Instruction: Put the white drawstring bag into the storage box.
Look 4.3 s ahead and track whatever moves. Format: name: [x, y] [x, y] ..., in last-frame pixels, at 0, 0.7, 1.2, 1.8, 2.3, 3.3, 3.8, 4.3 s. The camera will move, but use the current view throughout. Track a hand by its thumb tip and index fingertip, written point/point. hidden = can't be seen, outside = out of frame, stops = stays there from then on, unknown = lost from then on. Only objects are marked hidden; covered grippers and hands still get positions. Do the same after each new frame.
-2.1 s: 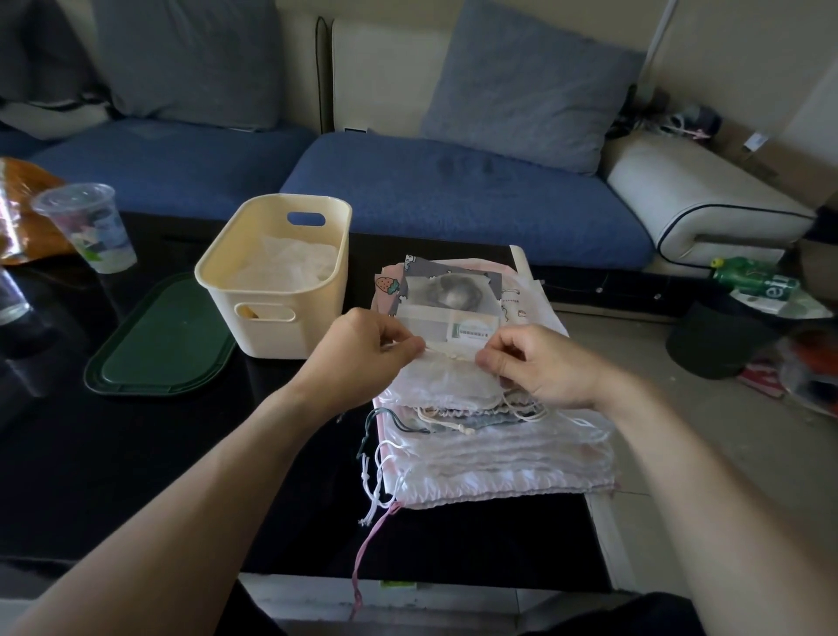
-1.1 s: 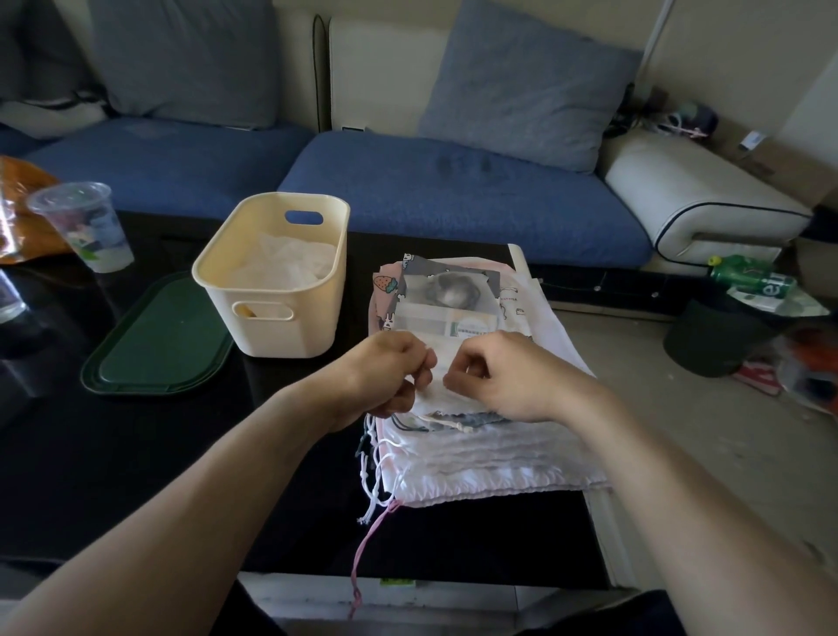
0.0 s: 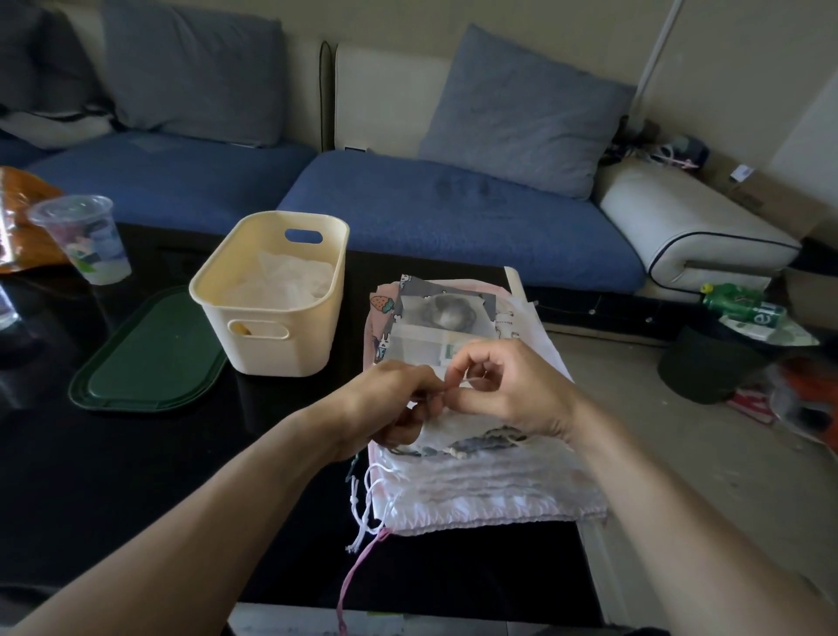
white drawstring bag: [448, 422] [442, 430] [451, 407] [442, 403] [437, 414] [419, 410] [420, 412] [413, 410]
left hand: [438, 385]/[431, 413] [444, 391]/[433, 422] [436, 368]/[438, 368] [428, 340]/[429, 350] [429, 363]/[428, 368] [417, 350]/[417, 354] [415, 359]/[416, 376] [397, 343]/[408, 370]
right hand: [439, 401]/[449, 394] [435, 416]/[445, 412] [448, 368]/[459, 377] [446, 366]/[456, 366] [433, 377]/[434, 377] [414, 366]/[428, 382] [407, 375]/[428, 377] [407, 379]/[422, 383]

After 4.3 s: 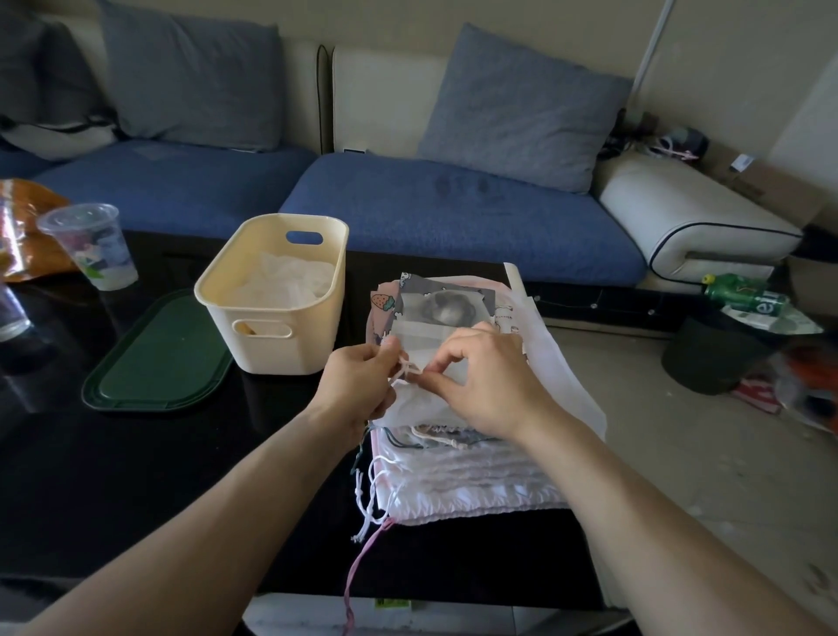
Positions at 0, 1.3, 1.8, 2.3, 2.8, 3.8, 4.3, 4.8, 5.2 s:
white drawstring bag: [414, 403] [388, 392] [422, 379] [406, 336] [433, 331] [284, 273] [272, 295] [293, 282] [293, 282]
white drawstring bag with labeled packet: [427, 341] [427, 341] [427, 341] [427, 341] [427, 341] [427, 341] [427, 341] [427, 341] [416, 366]
left hand: [396, 339]/[408, 365] [371, 330]/[379, 354] [462, 402]/[430, 393] [397, 314]/[413, 320] [349, 302]/[341, 283] [281, 303]/[276, 336] [275, 300]/[280, 325] [270, 275]/[275, 282] [413, 392]/[421, 358]
right hand: [407, 372]/[421, 376] [403, 430]/[440, 444] [459, 343]/[463, 376] [402, 350]/[419, 348] [426, 333]/[440, 310] [301, 265]/[301, 251] [269, 301]/[283, 300] [333, 242]/[331, 229] [442, 368]/[445, 370]

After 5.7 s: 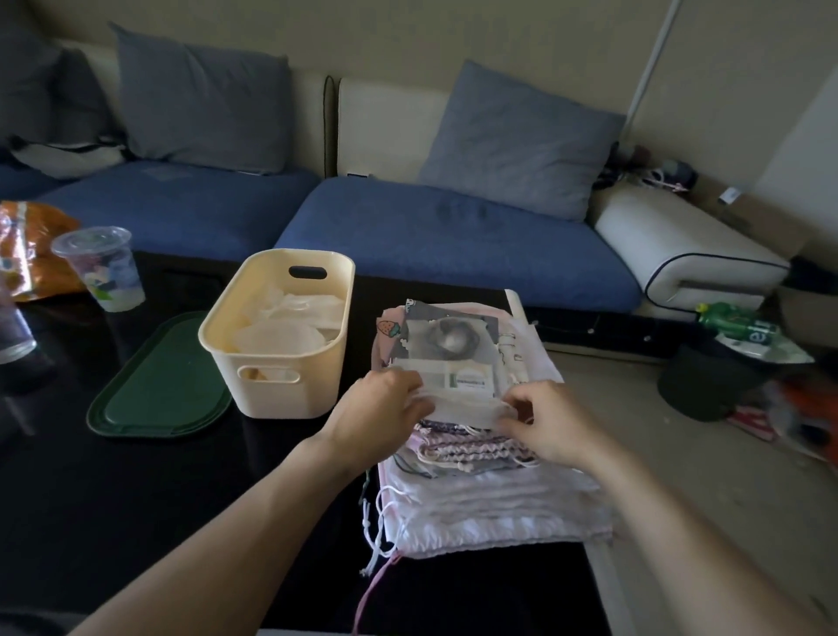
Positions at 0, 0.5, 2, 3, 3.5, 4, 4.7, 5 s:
white drawstring bag with labeled packet: [458, 397] [456, 398] [456, 413] [470, 430] [445, 462] [444, 464] [448, 456] [450, 459]
left hand: [427, 400]/[412, 405] [406, 381]/[395, 396] [426, 366]/[416, 399] [431, 385]/[419, 422] [435, 341]/[456, 353] [435, 426]/[439, 395] [466, 411]/[457, 397] [477, 436]/[464, 396]
right hand: [492, 419]/[510, 430] [524, 395]/[524, 413] [515, 391]/[500, 390] [536, 436]/[534, 441] [436, 450]/[408, 435] [439, 399]/[421, 417] [456, 396]/[444, 409] [456, 401]/[445, 410]

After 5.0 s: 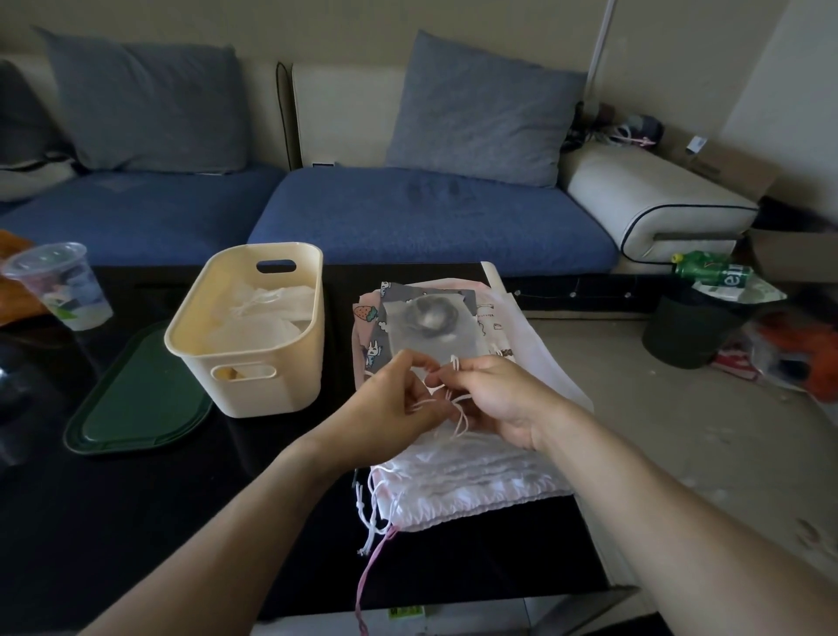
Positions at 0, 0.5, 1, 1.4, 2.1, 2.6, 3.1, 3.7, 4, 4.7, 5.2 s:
white drawstring bag with labeled packet: [439, 433] [448, 429] [452, 426] [439, 430] [435, 416] [438, 420] [432, 410] [420, 434] [424, 446] stops
left hand: [457, 406]/[442, 369] [436, 395]/[433, 370] [443, 388]/[448, 399] [422, 408]/[399, 410] [411, 375]/[415, 386] [426, 379]/[424, 392] [401, 352]/[399, 368] [405, 362]/[393, 379] [419, 383]/[429, 391] [462, 415]/[470, 444] [427, 375]/[439, 408]
right hand: [435, 374]/[424, 385] [426, 370]/[419, 390] [422, 359]/[437, 379] [428, 409]/[430, 367] [438, 367]/[433, 387] [529, 312]/[537, 327] [473, 358]/[483, 371] [434, 401]/[455, 422] [441, 402]/[456, 434] [475, 321]/[456, 350] [437, 391]/[441, 396]

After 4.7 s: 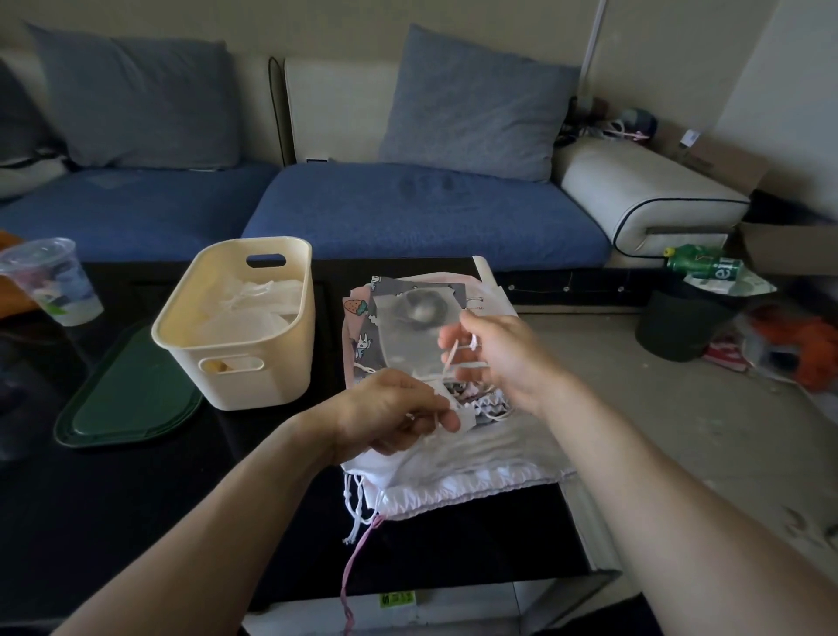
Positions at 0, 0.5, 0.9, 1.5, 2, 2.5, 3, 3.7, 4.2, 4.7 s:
white drawstring bag with labeled packet: [416, 433] [411, 433] [415, 441] [415, 444] [409, 438] [407, 440] [401, 423] [403, 420] stops
left hand: [446, 404]/[453, 432] [412, 366]/[424, 398] [436, 389]/[430, 427] [421, 411]/[419, 412] [416, 385]/[404, 409] [419, 386]/[433, 410] [396, 347]/[413, 364] [403, 365]/[405, 370] [405, 349]/[403, 362] [392, 349]/[404, 357]
right hand: [461, 312]/[441, 341] [422, 381]/[426, 386] [436, 415]/[431, 417] [411, 404]/[424, 402] [413, 379]/[416, 377] [410, 367]/[414, 367] [401, 388]/[410, 377] [407, 376]/[417, 381] [408, 365]/[409, 362] [400, 366]/[415, 369]

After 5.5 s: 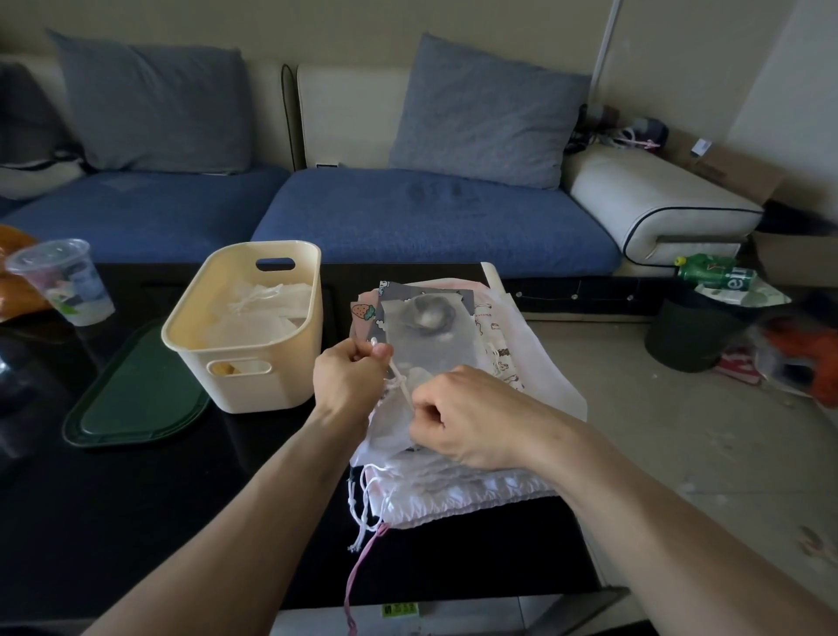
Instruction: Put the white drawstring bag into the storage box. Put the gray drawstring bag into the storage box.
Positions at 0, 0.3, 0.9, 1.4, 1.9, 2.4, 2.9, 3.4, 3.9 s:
white drawstring bag with labeled packet: [393, 421] [392, 414] [401, 401] [406, 357] [414, 358] [290, 233] [253, 329] [274, 347] [259, 329]
left hand: [383, 344]/[385, 363] [380, 337]/[383, 357] [397, 352]/[394, 373] [395, 321]/[392, 314] [338, 316]/[288, 263] [231, 338]/[173, 301] [188, 323]/[161, 286] [181, 311]/[178, 282] [350, 339]/[374, 334]
right hand: [418, 415]/[445, 433] [420, 414]/[451, 428] [427, 343]/[432, 356] [399, 345]/[389, 340] [406, 351]/[406, 339] [302, 207]/[295, 227] [236, 336]/[235, 311] [254, 345]/[253, 339] [434, 324]/[430, 324]

